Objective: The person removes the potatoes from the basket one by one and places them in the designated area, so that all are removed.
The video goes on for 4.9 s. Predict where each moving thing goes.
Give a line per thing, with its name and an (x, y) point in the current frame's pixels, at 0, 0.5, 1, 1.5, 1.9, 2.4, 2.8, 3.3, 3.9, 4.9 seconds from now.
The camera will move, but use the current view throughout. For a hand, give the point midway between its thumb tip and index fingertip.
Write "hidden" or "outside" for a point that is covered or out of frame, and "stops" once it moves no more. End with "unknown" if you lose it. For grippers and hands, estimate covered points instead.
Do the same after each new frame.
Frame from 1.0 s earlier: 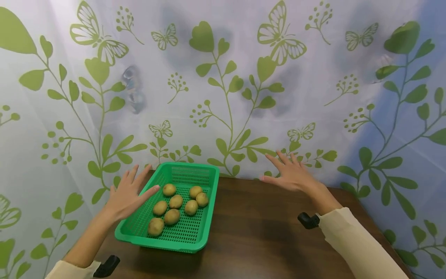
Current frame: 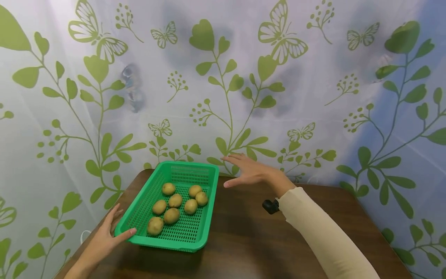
yellow potato: (194, 191) (194, 191) (194, 191) (194, 191) (194, 191) (193, 191) (192, 192) (186, 192) (184, 190) (203, 180)
right hand: (225, 171) (206, 173) (193, 176) (185, 181) (181, 186) (188, 192) (192, 193) (186, 195) (185, 192) (203, 183)

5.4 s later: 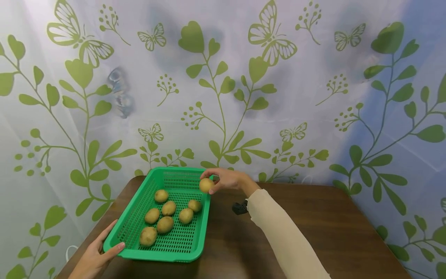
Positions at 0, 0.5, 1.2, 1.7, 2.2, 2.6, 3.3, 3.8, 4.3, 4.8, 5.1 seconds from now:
yellow potato: (206, 185) (222, 191) (239, 205) (240, 209) stops
right hand: (207, 187) (224, 193) (241, 207) (242, 211) (242, 212) (243, 210) (245, 205) (245, 202) (241, 200) (238, 197) (235, 196)

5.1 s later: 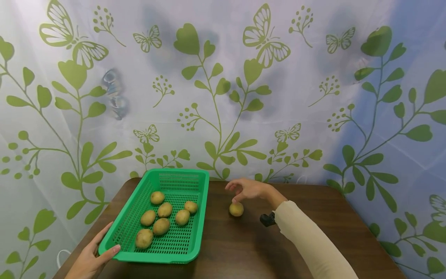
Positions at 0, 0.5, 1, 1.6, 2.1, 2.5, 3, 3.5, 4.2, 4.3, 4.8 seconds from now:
right hand: (231, 196) (224, 194) (215, 192) (204, 191) (193, 192) (185, 193) (182, 198) (183, 205) (194, 205) (193, 203) (188, 211)

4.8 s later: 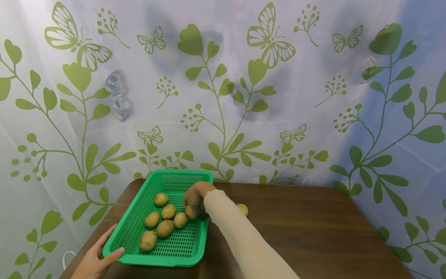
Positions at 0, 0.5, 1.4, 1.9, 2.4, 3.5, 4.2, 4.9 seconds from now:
yellow potato: (191, 212) (190, 209) (184, 203) (185, 198) (185, 194) (205, 199) (220, 201) (238, 199)
right hand: (192, 212) (191, 212) (186, 205) (189, 198) (188, 193) (207, 198) (223, 202) (242, 199)

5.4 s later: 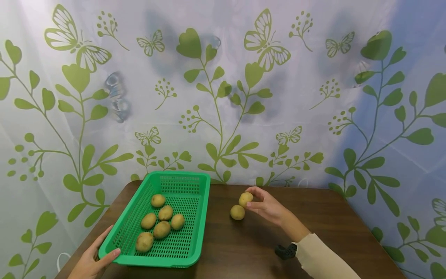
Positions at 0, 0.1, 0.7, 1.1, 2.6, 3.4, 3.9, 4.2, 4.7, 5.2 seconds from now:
yellow potato: (245, 199) (247, 200) (256, 205) (258, 213) (252, 214) stops
right hand: (249, 200) (251, 201) (259, 206) (260, 214) (257, 215) (254, 208) (246, 204) (238, 205) (227, 206) (215, 206)

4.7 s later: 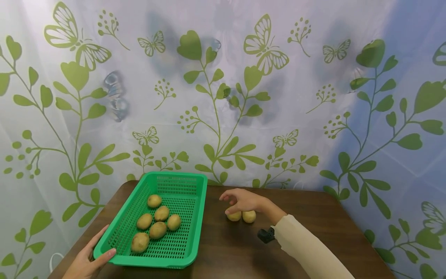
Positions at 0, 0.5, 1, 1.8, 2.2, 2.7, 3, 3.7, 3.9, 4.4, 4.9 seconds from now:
yellow potato: (174, 222) (174, 222) (174, 222) (174, 222) (174, 222) (174, 222) (174, 222) (174, 223) (173, 222) (172, 217) (180, 210)
right hand: (224, 207) (213, 206) (199, 205) (172, 207) (166, 210) (170, 216) (171, 219) (174, 228) (175, 227) (173, 222) (180, 215)

